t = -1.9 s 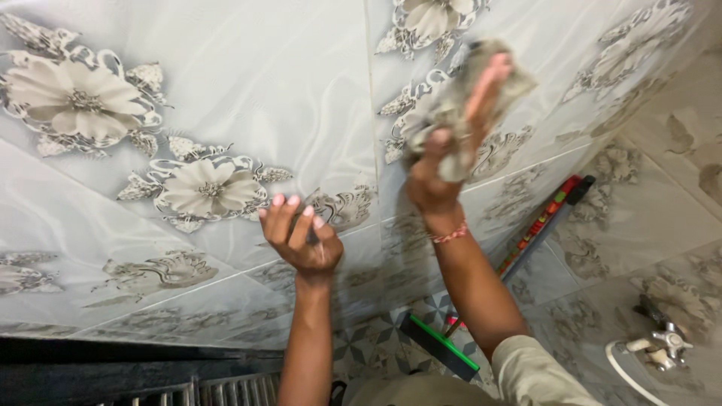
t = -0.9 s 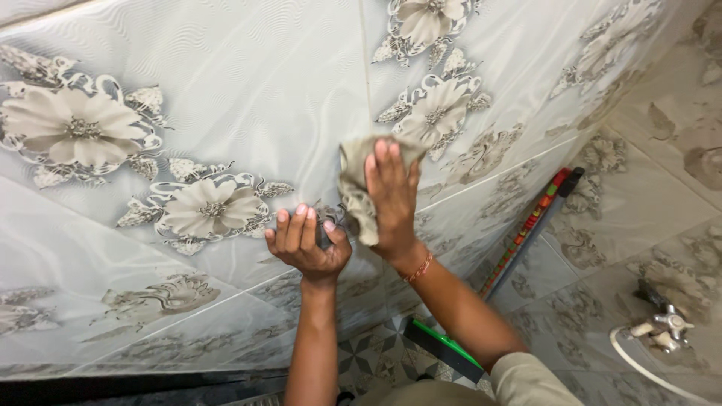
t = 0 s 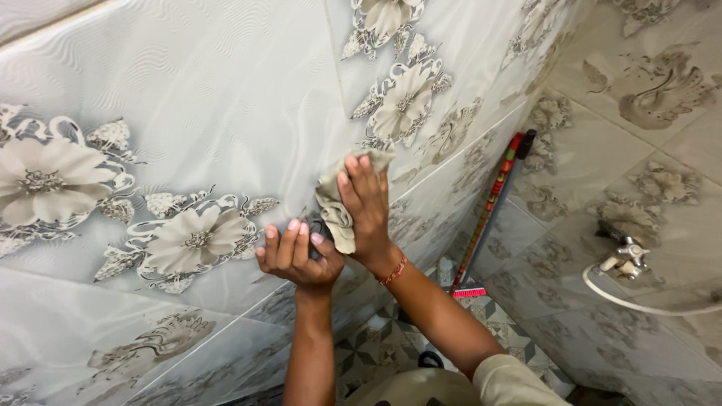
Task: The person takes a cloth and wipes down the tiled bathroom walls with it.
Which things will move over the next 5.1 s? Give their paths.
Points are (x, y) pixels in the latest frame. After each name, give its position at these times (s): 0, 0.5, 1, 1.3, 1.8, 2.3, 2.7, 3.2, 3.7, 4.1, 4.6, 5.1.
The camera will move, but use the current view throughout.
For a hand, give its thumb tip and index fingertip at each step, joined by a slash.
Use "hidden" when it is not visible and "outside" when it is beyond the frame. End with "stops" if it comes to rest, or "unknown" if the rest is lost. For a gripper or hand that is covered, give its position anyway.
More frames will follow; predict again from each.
grey-beige cloth: (343, 194) (389, 141) (369, 197) (378, 168) (383, 197) (353, 229) (380, 186) (391, 199) (344, 247) (395, 191) (359, 233) (406, 195)
left hand: (313, 234)/(304, 228) (316, 237)/(304, 234) (317, 241)/(306, 239) (319, 241)/(308, 238) (321, 247)/(309, 240) (320, 245)/(311, 241) (324, 245)/(316, 243) (314, 265)/(307, 258) (294, 274)/(284, 267) (293, 275)/(287, 270) (295, 282)/(301, 274) (304, 280)/(310, 274)
right hand: (329, 214)/(349, 171) (376, 145)/(404, 108) (358, 194)/(380, 165) (363, 171)/(389, 139) (374, 187)/(397, 161) (347, 224)/(365, 196) (368, 187)/(395, 157) (380, 198)/(412, 173) (341, 234)/(362, 212) (384, 191)/(418, 171) (349, 230)/(379, 209) (397, 193)/(421, 176)

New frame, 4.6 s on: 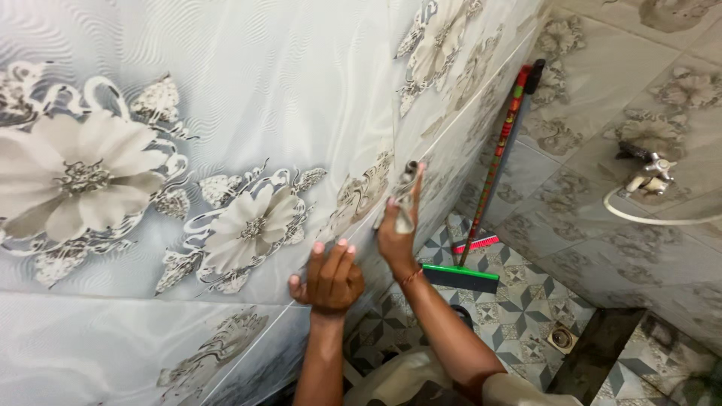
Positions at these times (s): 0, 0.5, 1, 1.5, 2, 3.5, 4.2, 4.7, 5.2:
grey-beige cloth: (404, 198) (450, 150) (417, 192) (465, 134) (438, 195) (451, 175) (433, 194) (458, 180) (475, 144)
left hand: (346, 260)/(351, 250) (355, 256)/(361, 249) (356, 263)/(362, 260) (403, 240)/(413, 231) (395, 238)/(405, 234) (395, 238)/(400, 234) (405, 244)/(409, 242) (434, 208)/(434, 210) (439, 202)/(437, 205)
right hand: (393, 196)/(422, 169) (440, 148)/(464, 125) (410, 189)/(436, 166) (459, 133)/(478, 116) (430, 190)/(446, 168) (445, 173)/(462, 156) (423, 183)/(443, 164) (454, 173)/(469, 159) (472, 129)/(492, 111)

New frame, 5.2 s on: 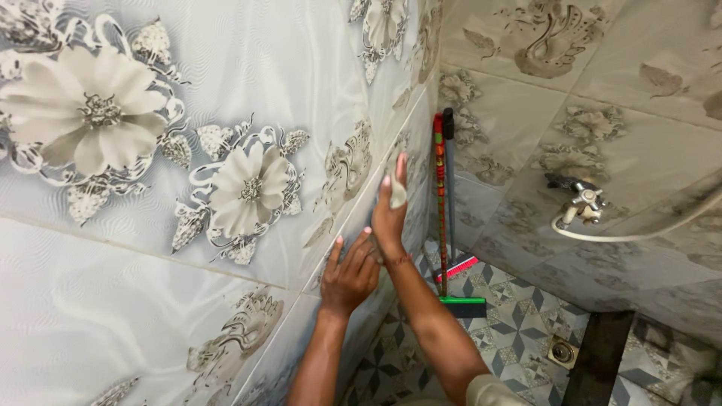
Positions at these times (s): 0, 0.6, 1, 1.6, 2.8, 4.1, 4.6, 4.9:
grey-beige cloth: (397, 189) (412, 196) (413, 163) (418, 179) (422, 175) (427, 188) (412, 225) (414, 187)
left hand: (371, 255)/(371, 257) (371, 250)/(374, 252) (374, 245)/(377, 249) (376, 237)/(380, 240) stops
right hand: (389, 178)/(404, 156) (406, 185)/(416, 169) (405, 148)/(418, 126) (413, 173)/(420, 167) (414, 173)/(420, 162) (419, 178)/(416, 186) (407, 216)/(417, 209) (408, 177)/(426, 164)

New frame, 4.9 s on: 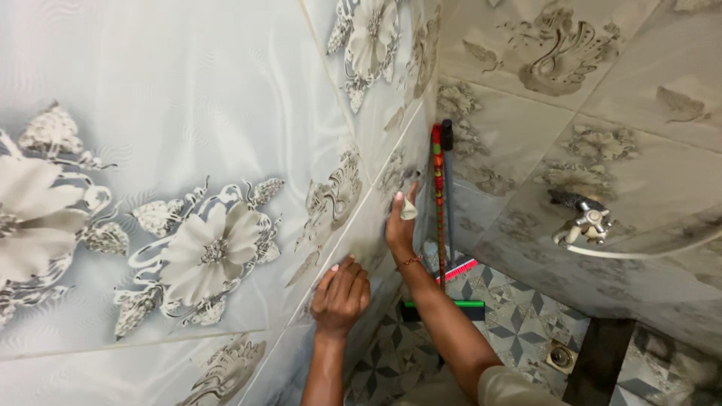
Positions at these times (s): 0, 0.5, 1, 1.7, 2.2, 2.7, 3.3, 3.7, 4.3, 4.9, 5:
grey-beige cloth: (407, 205) (419, 207) (407, 245) (391, 232) (393, 249) (388, 242) (401, 266) (394, 250) (411, 258) (372, 270) (379, 265)
left hand: (359, 271)/(363, 274) (359, 273)/(363, 274) (360, 268)/(364, 269) (360, 276)/(362, 277) (360, 284)/(359, 286) (354, 305)/(358, 299) (363, 312)/(361, 310) (370, 311)/(368, 305) (360, 339)/(363, 332) (317, 367)/(324, 359) (325, 360)/(333, 351)
right hand: (401, 195)/(420, 181) (413, 195)/(418, 188) (403, 235)/(390, 244) (384, 226)/(394, 203) (383, 237)/(382, 229) (381, 235)/(396, 210) (395, 253)/(389, 262) (388, 245)/(395, 229) (404, 253)/(404, 247) (365, 264)/(379, 239) (372, 257)/(386, 235)

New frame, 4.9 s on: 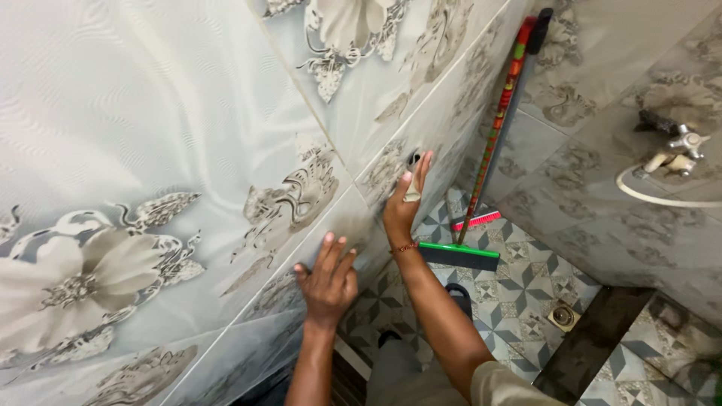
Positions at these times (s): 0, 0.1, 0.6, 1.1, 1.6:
grey-beige cloth: (412, 183) (418, 181) (403, 219) (397, 202) (407, 221)
left hand: (343, 259)/(354, 251) (351, 256)/(362, 246) (365, 248)/(369, 236) stops
right hand: (408, 174)/(425, 153) (414, 171)/(432, 153) (408, 211)/(412, 198) (388, 189)/(409, 163) (409, 208)/(407, 201)

